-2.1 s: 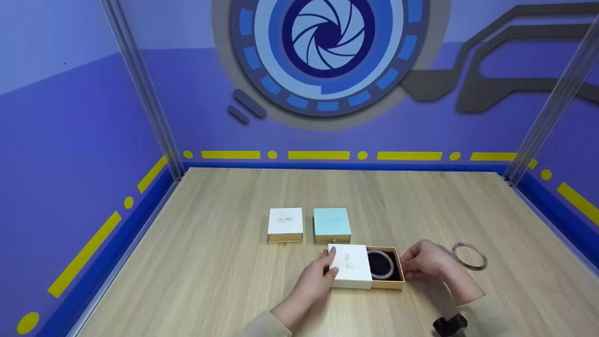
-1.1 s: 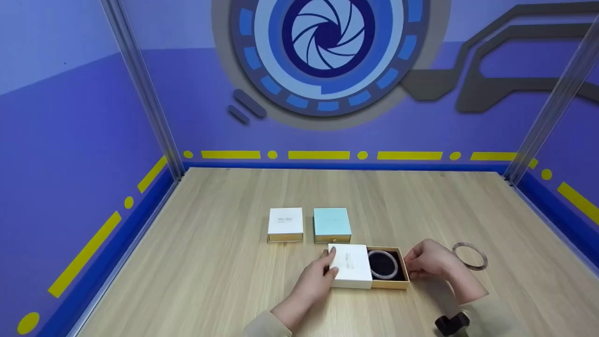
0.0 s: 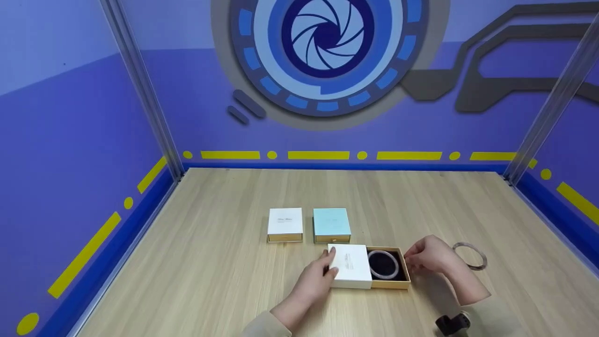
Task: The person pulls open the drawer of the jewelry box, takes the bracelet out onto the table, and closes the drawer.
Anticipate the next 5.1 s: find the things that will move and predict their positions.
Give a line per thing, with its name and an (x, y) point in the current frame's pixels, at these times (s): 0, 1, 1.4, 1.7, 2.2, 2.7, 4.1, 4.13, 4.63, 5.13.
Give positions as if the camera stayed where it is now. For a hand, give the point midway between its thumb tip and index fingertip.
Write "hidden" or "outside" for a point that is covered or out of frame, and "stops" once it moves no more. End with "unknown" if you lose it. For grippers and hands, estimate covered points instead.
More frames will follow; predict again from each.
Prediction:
pale translucent bangle bracelet: (383, 265) (382, 265) (382, 266) (383, 267) (383, 266) (384, 264) (387, 262) (387, 262) (394, 259) (407, 259)
right hand: (410, 264) (389, 256) (388, 260) (390, 262) (393, 260) (393, 258) (396, 256) (397, 255) (403, 254) (418, 253)

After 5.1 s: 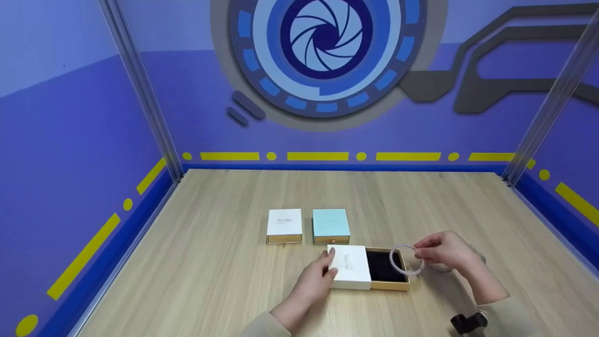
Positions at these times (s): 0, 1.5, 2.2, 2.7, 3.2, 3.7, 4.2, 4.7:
pale translucent bangle bracelet: (406, 259) (448, 254) (470, 254) (484, 254) (498, 255) stops
right hand: (417, 254) (460, 250) (482, 252) unknown

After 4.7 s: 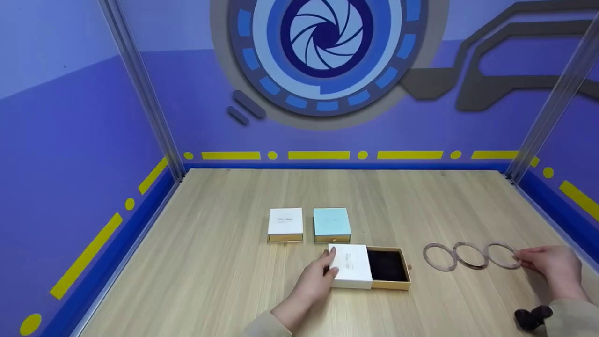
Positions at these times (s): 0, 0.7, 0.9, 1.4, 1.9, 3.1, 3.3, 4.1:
right hand: (518, 259) (519, 260) (518, 261) (520, 261) (521, 259) (497, 249) (491, 247) (469, 245)

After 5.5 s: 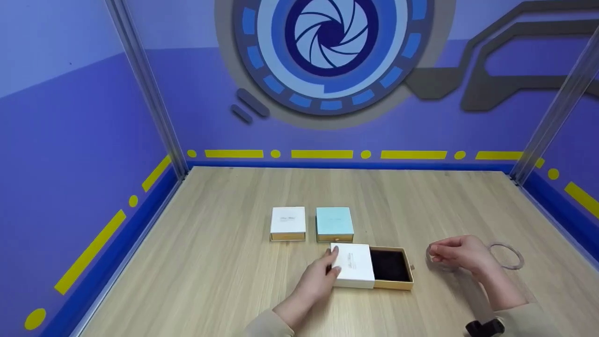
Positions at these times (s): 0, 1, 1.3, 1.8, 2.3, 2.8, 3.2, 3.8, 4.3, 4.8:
right hand: (433, 252) (414, 262) (410, 266) (409, 267) (408, 267) (408, 267) (407, 266) (405, 266) stops

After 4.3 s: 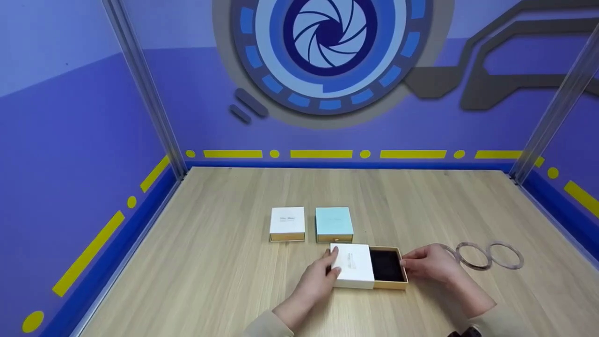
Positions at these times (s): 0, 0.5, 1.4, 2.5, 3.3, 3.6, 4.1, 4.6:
right hand: (403, 266) (402, 266) (398, 266) (392, 265) (387, 266) (387, 266) (385, 266) (382, 266)

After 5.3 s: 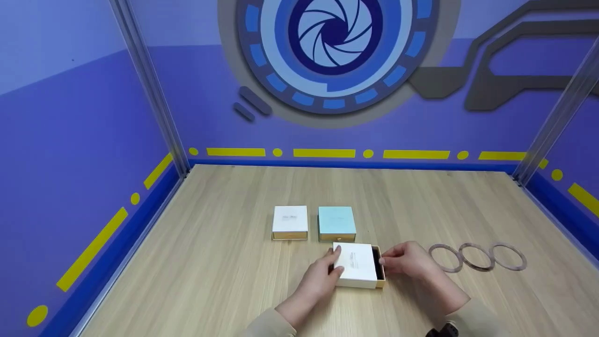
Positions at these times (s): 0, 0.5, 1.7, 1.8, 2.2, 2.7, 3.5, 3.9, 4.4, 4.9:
right hand: (382, 265) (381, 264) (377, 265) (376, 265) (375, 265) (375, 265) (374, 254) (373, 257) (375, 261) (377, 272)

